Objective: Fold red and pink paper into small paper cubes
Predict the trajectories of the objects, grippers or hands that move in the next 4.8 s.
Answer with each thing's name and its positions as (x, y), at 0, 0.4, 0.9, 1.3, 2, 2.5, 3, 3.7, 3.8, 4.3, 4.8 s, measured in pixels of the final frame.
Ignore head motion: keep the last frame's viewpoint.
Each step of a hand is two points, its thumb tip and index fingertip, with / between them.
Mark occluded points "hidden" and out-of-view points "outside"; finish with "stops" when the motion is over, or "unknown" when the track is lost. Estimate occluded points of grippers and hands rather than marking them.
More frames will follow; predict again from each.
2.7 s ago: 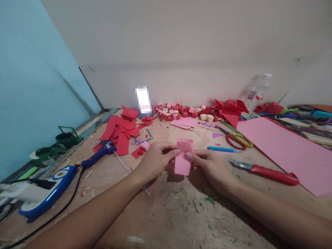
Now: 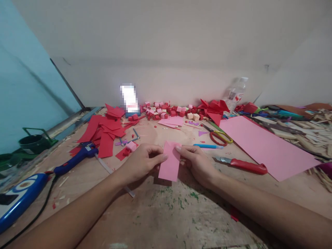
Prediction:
small folded pink paper: (170, 161) (170, 162) (168, 157) (167, 170) (161, 161) (164, 159) (169, 154) (170, 148) (170, 149) (169, 150) (169, 152)
left hand: (170, 156)/(166, 166) (171, 159)/(166, 167) (169, 155)/(164, 163) (169, 151)/(167, 158) (160, 143)/(159, 151) (164, 146)/(162, 151) (170, 153)/(169, 153) (161, 150)/(164, 148) (162, 151)/(165, 149) (162, 148)/(163, 147) (158, 148)/(159, 146)
right hand: (174, 147)/(177, 161) (176, 148)/(181, 159) (173, 150)/(173, 159) (167, 162)/(174, 172) (166, 162)/(169, 175) (167, 156)/(168, 163) (166, 157)/(164, 151) (176, 158)/(170, 152) (175, 156)/(170, 152) (173, 152)/(169, 153) unknown

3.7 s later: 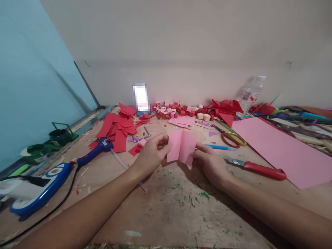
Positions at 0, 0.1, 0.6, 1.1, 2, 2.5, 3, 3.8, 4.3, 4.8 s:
small folded pink paper: (182, 146) (182, 146) (180, 147) (181, 150) (182, 152) (181, 158) (183, 149) (182, 137) (179, 144) (177, 147)
left hand: (173, 147)/(176, 146) (174, 148)/(176, 146) (174, 145)/(175, 145) (170, 145)/(171, 143) (181, 150)/(178, 153) (183, 149)/(176, 155) (171, 148)/(177, 143) (178, 152)/(180, 155) (175, 146)/(169, 139) (184, 152)/(180, 150)

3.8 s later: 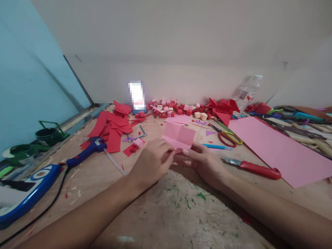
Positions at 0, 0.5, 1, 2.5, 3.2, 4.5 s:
small folded pink paper: (178, 137) (175, 144) (173, 147) (172, 147) (171, 146) (171, 149)
left hand: (174, 152)/(175, 156) (171, 146)/(165, 139) (180, 152)/(177, 151) (179, 152)/(177, 156) (181, 150)/(175, 152) (179, 152)/(177, 150)
right hand: (181, 151)/(177, 144) (178, 153)/(176, 150) (175, 156)/(173, 155) (179, 151)/(178, 158) (175, 155)/(175, 165) (178, 151)/(178, 164)

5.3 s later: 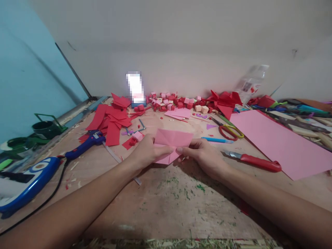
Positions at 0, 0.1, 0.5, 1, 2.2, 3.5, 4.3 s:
small folded pink paper: (172, 145) (172, 142) (175, 139) (174, 135) (168, 128) (167, 132) (172, 133)
left hand: (176, 149)/(172, 146) (176, 148)/(173, 146) (175, 149)/(174, 150) (172, 139)/(167, 132) (167, 135)/(164, 138) (169, 140)/(168, 140) (184, 151)/(179, 148)
right hand: (174, 150)/(175, 153) (175, 148)/(175, 152) (177, 143)/(177, 149) (176, 147)/(174, 150) (184, 139)/(178, 143) (181, 145)/(180, 150) (178, 144)/(176, 150)

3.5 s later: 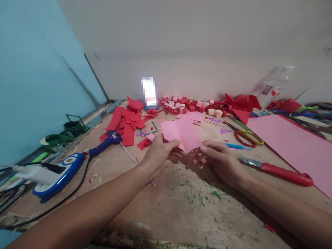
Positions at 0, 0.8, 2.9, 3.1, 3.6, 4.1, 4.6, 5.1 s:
small folded pink paper: (182, 134) (187, 135) (185, 139) (185, 139) (180, 135) (181, 136) (185, 141) (186, 142)
left hand: (183, 143)/(183, 142) (200, 154)/(194, 151) unknown
right hand: (197, 148)/(195, 153) (194, 147)/(190, 153) (191, 150)/(197, 164) (190, 149)/(198, 163) (191, 149)/(190, 161) (191, 151)/(191, 160) (194, 146)/(197, 157) (198, 143)/(200, 152)

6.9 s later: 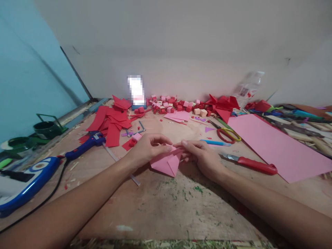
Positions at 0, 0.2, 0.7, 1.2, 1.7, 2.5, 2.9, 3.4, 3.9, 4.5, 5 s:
small folded pink paper: (168, 160) (168, 161) (171, 136) (169, 139) (170, 142) (179, 135) (183, 131) (186, 131) (182, 132) (173, 135) (171, 142)
left hand: (175, 148)/(174, 147) (176, 150)/(175, 140) (181, 149)/(175, 147) (176, 150)/(172, 153) (177, 153)/(172, 157) (176, 144)/(171, 153) (174, 141)/(173, 149) (178, 148)/(177, 154) (177, 148)/(173, 155) (175, 144)/(174, 147) (178, 152)/(175, 155)
right hand: (177, 144)/(172, 149) (174, 149)/(174, 155) (183, 136)/(180, 137) (177, 143)/(174, 150) (176, 146)/(176, 154) (179, 143)/(178, 147) (175, 148)/(172, 151) (176, 145)/(176, 152) (178, 143)/(175, 154) (194, 130)/(177, 146) (179, 140)/(178, 153)

